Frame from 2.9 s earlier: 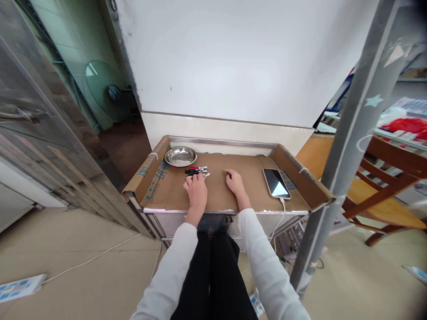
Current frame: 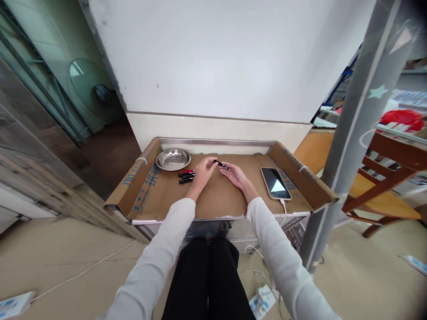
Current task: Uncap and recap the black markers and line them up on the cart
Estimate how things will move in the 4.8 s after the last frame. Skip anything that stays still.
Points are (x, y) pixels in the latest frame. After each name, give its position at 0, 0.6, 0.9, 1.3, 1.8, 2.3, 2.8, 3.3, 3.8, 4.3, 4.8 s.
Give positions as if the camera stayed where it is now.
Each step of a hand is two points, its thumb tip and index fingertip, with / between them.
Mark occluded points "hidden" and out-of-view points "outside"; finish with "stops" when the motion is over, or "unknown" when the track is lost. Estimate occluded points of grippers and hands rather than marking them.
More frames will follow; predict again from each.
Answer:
black marker: (222, 165) (215, 161) (217, 166) stops
black marker: (186, 181) (186, 181) (186, 181) (186, 181) (186, 181) (186, 181) (186, 181) (196, 177) (206, 172) (214, 162) (213, 166)
left hand: (216, 163)/(216, 159) (209, 161)/(209, 158) (210, 169)/(214, 169) (214, 171)/(217, 169) (213, 170)/(212, 168) (212, 169)/(212, 169) (210, 167)/(210, 168) (195, 160)/(195, 160) (195, 161)/(194, 160) (214, 167)/(215, 157) (208, 162)/(208, 158)
right hand: (226, 165)/(222, 163) (228, 164)/(227, 163) (223, 166)/(223, 166) (220, 173)/(219, 170) (223, 171)/(220, 171) (220, 169)/(216, 166) (223, 167)/(221, 166) (201, 179)/(199, 177) (214, 167)/(213, 169) (221, 162)/(220, 164) (220, 166)/(220, 165)

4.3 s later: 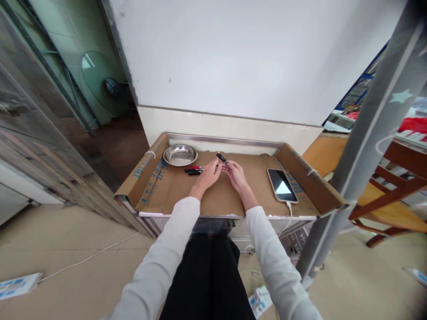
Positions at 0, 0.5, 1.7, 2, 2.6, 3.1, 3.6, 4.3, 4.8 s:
black marker: (222, 160) (221, 164) (219, 170) (220, 168) stops
black marker: (193, 174) (193, 174) (193, 174) (193, 174) (193, 174) (193, 174) (202, 172) (213, 169) (217, 171)
left hand: (221, 165)/(223, 155) (216, 160)/(216, 156) (207, 179)/(214, 178) (212, 178)/(214, 179) (220, 168)/(221, 165) (220, 169)/(219, 166) (197, 175)/(195, 172) (211, 173)/(209, 165) (213, 171)/(210, 163)
right hand: (228, 160)/(228, 162) (227, 165)/(227, 163) (224, 175)/(219, 172) (225, 174)/(224, 173) (228, 173)/(224, 172) (230, 171)/(226, 169) (228, 168)/(224, 168) (224, 164)/(219, 165) (222, 169)/(218, 167)

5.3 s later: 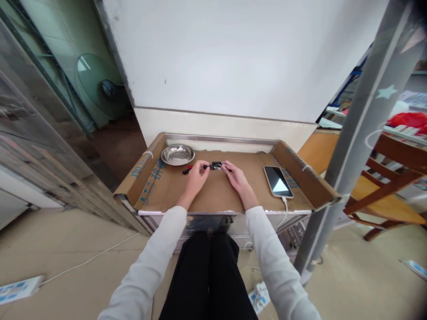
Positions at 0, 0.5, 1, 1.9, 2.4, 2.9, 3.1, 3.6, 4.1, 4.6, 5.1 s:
black marker: (186, 172) (186, 172) (186, 172) (186, 172) (186, 172) (196, 169) (196, 169) (196, 169) (205, 166) (216, 172) (220, 170)
left hand: (208, 168)/(208, 165) (212, 177)/(217, 172) (211, 178)/(218, 170) (212, 178)/(220, 174) (211, 178)/(218, 173) (197, 173)/(195, 167) (196, 173)/(194, 168) (195, 173)/(192, 170) (206, 168)/(206, 165) (216, 173)/(212, 165) (213, 171)/(215, 160)
right hand: (226, 165)/(227, 163) (220, 173)/(216, 174) (222, 176)/(219, 173) (229, 174)/(225, 171) (229, 173)/(224, 172) (225, 177)/(218, 177) (224, 177)/(216, 175) (224, 175)/(218, 175) (226, 169)/(221, 169) stops

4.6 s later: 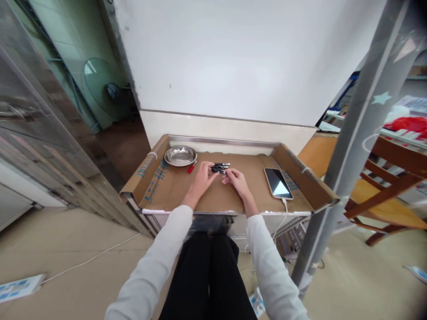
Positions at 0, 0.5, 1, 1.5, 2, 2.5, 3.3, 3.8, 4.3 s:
left hand: (217, 174)/(214, 166) (215, 172)/(216, 161) (216, 174)/(216, 170) (209, 168)/(208, 165) (217, 182)/(220, 181) (213, 178)/(218, 177) stops
right hand: (227, 170)/(224, 172) (227, 172)/(224, 172) (228, 171)/(224, 170) (227, 172)/(225, 171) (229, 171)/(231, 169) (224, 176)/(219, 176) (224, 179)/(219, 176) (227, 177)/(222, 175) (228, 173)/(224, 174)

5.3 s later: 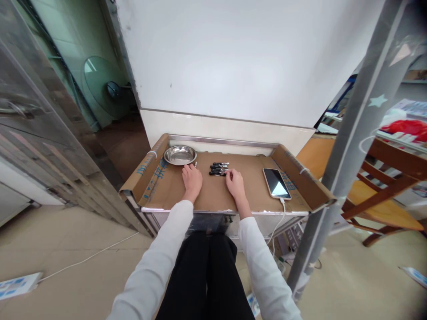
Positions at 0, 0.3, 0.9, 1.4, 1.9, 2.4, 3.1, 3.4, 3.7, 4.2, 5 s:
red marker: (195, 164) (197, 165) (218, 173) (218, 171) (217, 170) (220, 171) (220, 176) stops
left hand: (197, 170)/(195, 168) (196, 168)/(196, 168) (219, 177)/(222, 169) (216, 173)/(217, 166) (214, 171)/(215, 166) (216, 172)/(216, 169) (214, 178)/(215, 178) (217, 179)/(218, 178) (215, 178)/(215, 178) (203, 170)/(206, 167) (201, 173)/(201, 170)
right hand: (228, 173)/(224, 174) (228, 173)/(224, 173) (227, 170)/(224, 172) (226, 175)/(224, 173) (230, 172)/(228, 171) (231, 173)/(231, 170) (223, 177)/(222, 176) (221, 180)/(219, 178) (223, 179)/(220, 178) (236, 177)/(233, 171) (235, 179)/(234, 176)

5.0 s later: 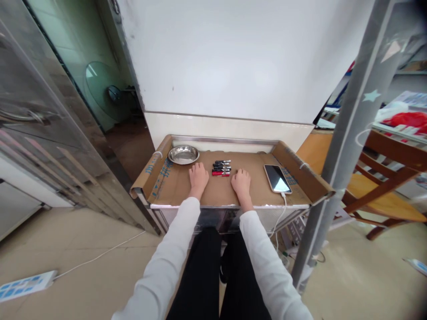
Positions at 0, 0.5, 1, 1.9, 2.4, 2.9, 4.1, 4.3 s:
left hand: (204, 171)/(204, 168) (212, 171)/(216, 171) (220, 178)/(219, 177) (218, 172)/(220, 170) stops
right hand: (236, 176)/(236, 173) (236, 174)/(234, 172) (229, 176)/(226, 177) (229, 171)/(228, 170) (226, 172)/(224, 171) (223, 173)/(222, 172) (231, 170)/(229, 170) (228, 173)/(225, 169)

